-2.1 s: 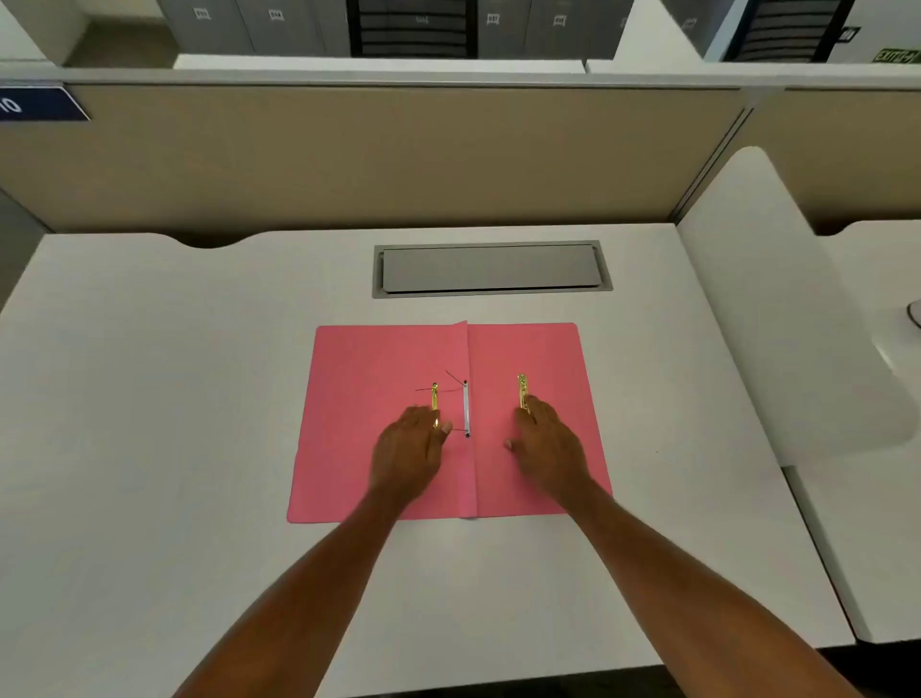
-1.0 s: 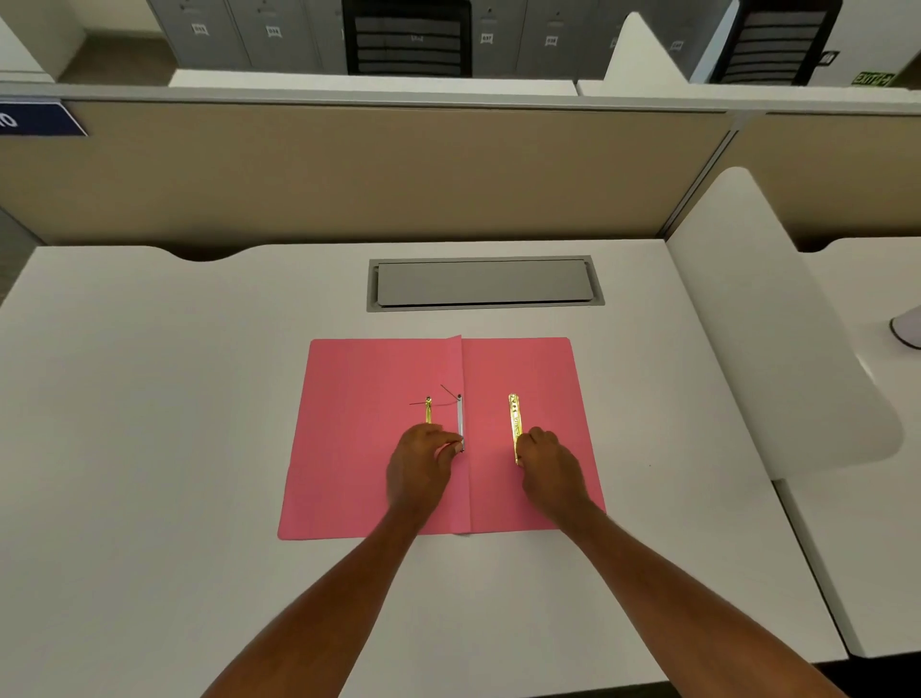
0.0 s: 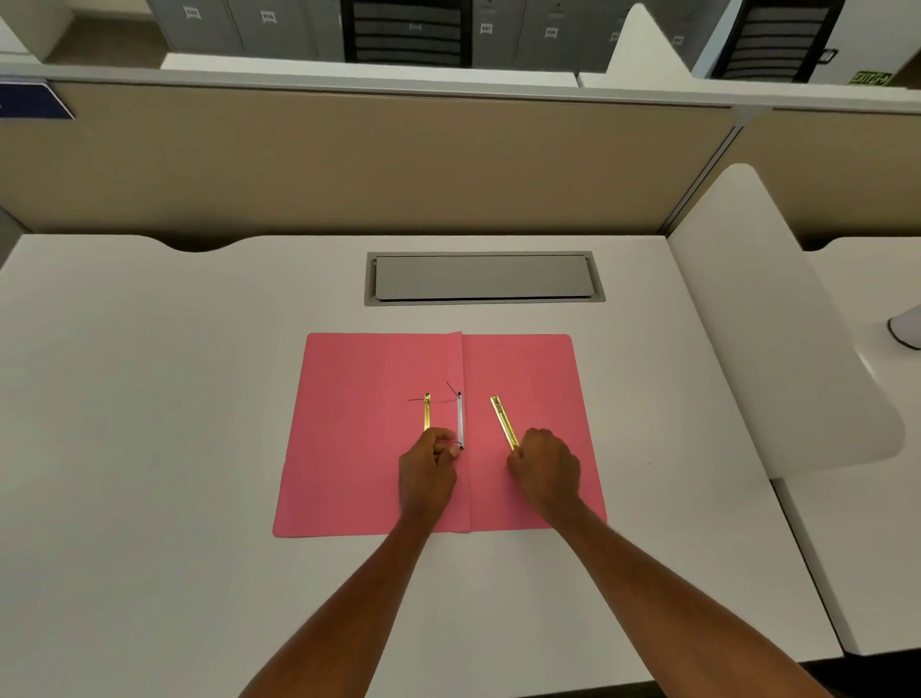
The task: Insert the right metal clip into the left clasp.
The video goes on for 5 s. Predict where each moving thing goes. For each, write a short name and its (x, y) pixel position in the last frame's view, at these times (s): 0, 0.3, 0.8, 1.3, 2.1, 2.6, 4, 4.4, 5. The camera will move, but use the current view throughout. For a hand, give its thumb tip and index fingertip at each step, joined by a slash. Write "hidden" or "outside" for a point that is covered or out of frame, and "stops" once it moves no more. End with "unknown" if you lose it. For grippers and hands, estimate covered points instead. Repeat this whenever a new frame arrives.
gold slotted metal clip bar: (507, 426) (506, 425) (477, 415) (472, 414) (462, 415) stops
left hand: (451, 449)/(452, 440) (451, 446)/(460, 437) (457, 440)/(468, 430) (457, 441)/(466, 432) (432, 398)/(444, 374) (452, 406)/(466, 394) (466, 419)/(426, 375) stops
right hand: (519, 448)/(527, 449) (521, 452)/(523, 452) (478, 450)/(475, 443) (475, 448)/(474, 438) (465, 449)/(465, 441) (464, 451)/(465, 441) (479, 445)/(474, 448) (467, 455)/(466, 455) (467, 466)/(466, 453)

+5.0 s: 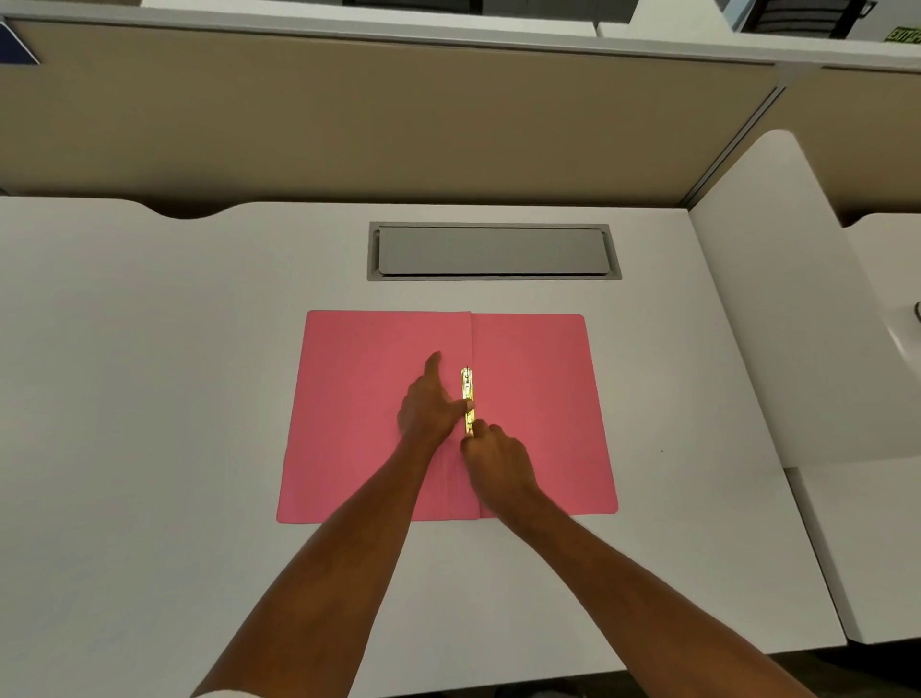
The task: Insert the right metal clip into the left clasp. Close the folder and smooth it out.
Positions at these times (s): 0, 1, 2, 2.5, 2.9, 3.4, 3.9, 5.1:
left hand: (475, 404)/(436, 355) (475, 405)/(436, 355) (474, 401)/(434, 353) (473, 404)/(433, 355) (476, 401)/(434, 354) (472, 400)/(434, 354) (473, 398)/(435, 352) (331, 460)/(314, 445)
right hand: (475, 451)/(473, 438) (479, 432)/(474, 434) (470, 370)/(473, 358) (463, 373)/(496, 350) (481, 396)/(484, 376) (456, 437)/(470, 377) (459, 438)/(469, 385) (487, 446)/(474, 398)

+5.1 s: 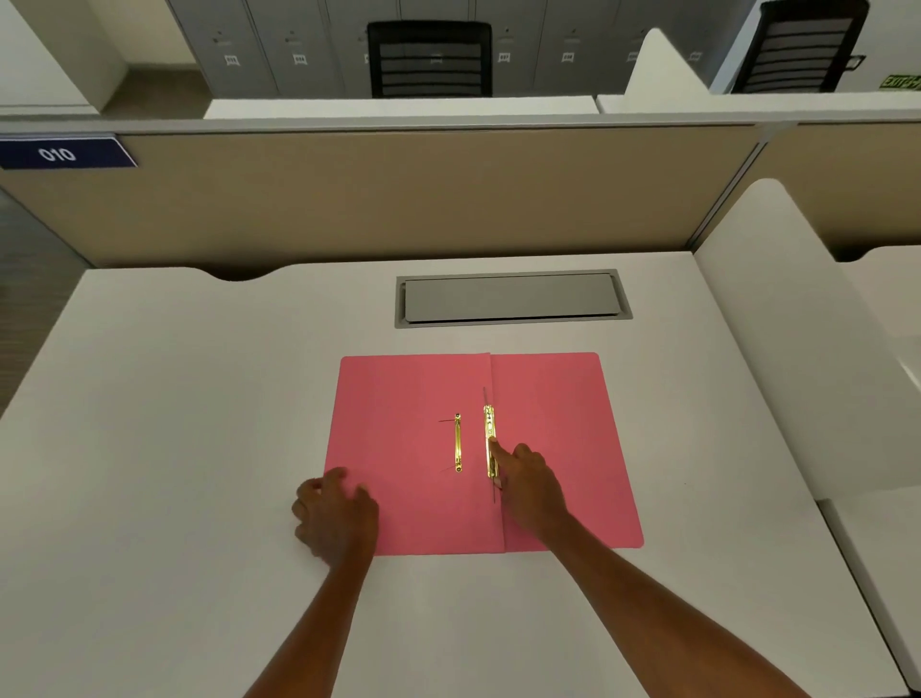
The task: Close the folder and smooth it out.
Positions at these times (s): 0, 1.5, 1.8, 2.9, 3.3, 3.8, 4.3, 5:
pink paper folder: (478, 450) (503, 445) (543, 441) (555, 446) (557, 447) (542, 428) (421, 375) (352, 350)
left hand: (363, 494)/(347, 480) (410, 445)/(449, 445) (507, 465)/(501, 428) (514, 513)/(514, 475) (504, 494)/(492, 469) (489, 503)/(483, 466) (364, 457)/(356, 434) (293, 409)/(293, 391)
right hand: (510, 479)/(495, 433) (495, 453)/(511, 432) (569, 410)/(538, 408) (550, 510)/(586, 452) (550, 509)/(589, 452) (542, 490)/(589, 443) (500, 447)/(492, 439) (416, 411)/(412, 408)

